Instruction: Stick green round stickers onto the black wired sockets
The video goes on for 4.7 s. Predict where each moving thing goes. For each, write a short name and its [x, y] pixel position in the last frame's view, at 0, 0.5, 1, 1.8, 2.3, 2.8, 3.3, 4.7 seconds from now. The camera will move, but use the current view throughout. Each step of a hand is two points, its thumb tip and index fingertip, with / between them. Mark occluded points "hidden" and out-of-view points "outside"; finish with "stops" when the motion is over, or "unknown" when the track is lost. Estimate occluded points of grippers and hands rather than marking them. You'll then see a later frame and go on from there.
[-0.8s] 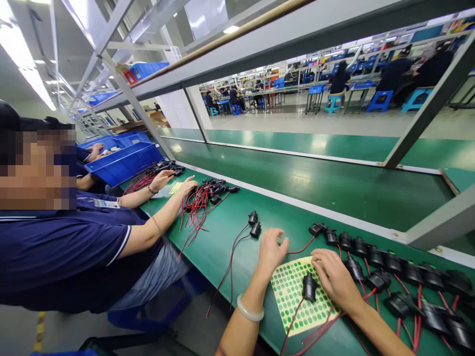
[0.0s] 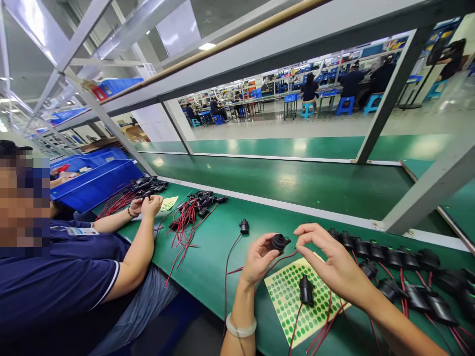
black socket with red and black wires: [278, 242] [282, 249] [281, 248] [280, 248] [281, 248] [282, 249] [283, 250] [285, 256]
left hand: [281, 251]/[279, 238] [282, 256]/[285, 243] [281, 256]/[285, 243] [280, 258]/[283, 242] [280, 257]/[283, 242] [283, 257]/[285, 243] [284, 260]/[285, 243] [287, 267]/[285, 247]
right hand: [301, 244]/[300, 252] [291, 246]/[291, 253] [290, 248]/[284, 248] [292, 257]/[284, 251] [292, 259]/[283, 250] [289, 261]/[281, 251] [294, 257]/[287, 251] [290, 255]/[282, 247]

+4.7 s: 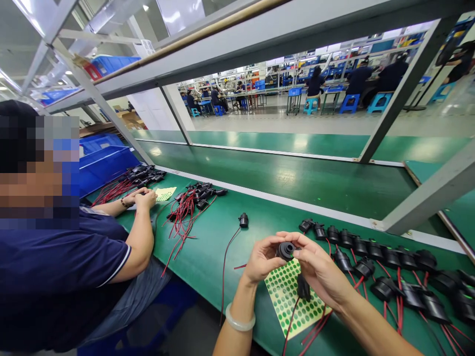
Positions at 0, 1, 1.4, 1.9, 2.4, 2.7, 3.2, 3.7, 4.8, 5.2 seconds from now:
black socket with red and black wires: [286, 251] [284, 243] [284, 243] [289, 251] [294, 248] [324, 249] [333, 255] [328, 251] stops
left hand: [288, 263]/[287, 242] [282, 251]/[282, 234] [280, 249]/[278, 233] [285, 255]/[285, 245] [287, 248]/[284, 238] [288, 239]/[288, 242] [291, 268]/[293, 265] [300, 267]/[294, 270] [293, 265]/[294, 263] [290, 265]/[294, 266]
right hand: [292, 251]/[284, 242] [296, 252]/[294, 239] [293, 248]/[284, 239] [293, 249]/[288, 246] [292, 260]/[291, 231] [322, 257]/[320, 228] [327, 258]/[321, 241] [295, 265]/[297, 265] stops

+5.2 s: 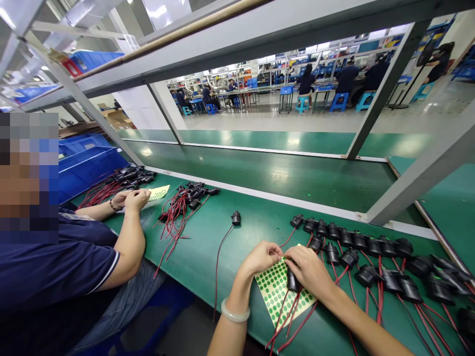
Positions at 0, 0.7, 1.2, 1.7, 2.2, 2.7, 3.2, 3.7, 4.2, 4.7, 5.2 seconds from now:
black socket with red and black wires: [236, 219] [236, 219] [236, 219] [238, 216] [273, 233] stops
left hand: [281, 259]/[284, 260] [281, 260]/[283, 259] [280, 260]/[282, 259] [243, 219]/[239, 213] [271, 241]/[271, 228] [268, 244]/[273, 232] stops
right hand: [285, 260]/[285, 260] [284, 260]/[285, 262] [285, 257]/[287, 263] [296, 244]/[296, 250] [293, 235]/[292, 244] [284, 236]/[281, 241] [284, 236]/[281, 242] [282, 238]/[279, 239] [280, 245]/[272, 238] [285, 242]/[277, 237] [278, 237]/[280, 240]

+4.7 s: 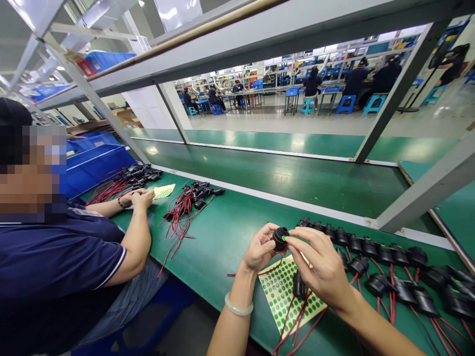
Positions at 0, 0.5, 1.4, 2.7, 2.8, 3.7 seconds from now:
black socket with red and black wires: [281, 238] [281, 240] [279, 240] [287, 222] [295, 223] [344, 253]
green round sticker: [284, 238] [285, 239] hidden [285, 223] [290, 223] [326, 251]
left hand: [276, 243]/[279, 232] [276, 247]/[280, 235] [274, 246]/[276, 235] [289, 226]/[275, 209] [294, 228]/[283, 210] [326, 266]/[325, 248]
right hand: [294, 246]/[286, 241] [287, 241]/[289, 244] [286, 239]/[287, 245] [369, 311]/[360, 306] [368, 312]/[359, 311] [362, 314]/[354, 309]

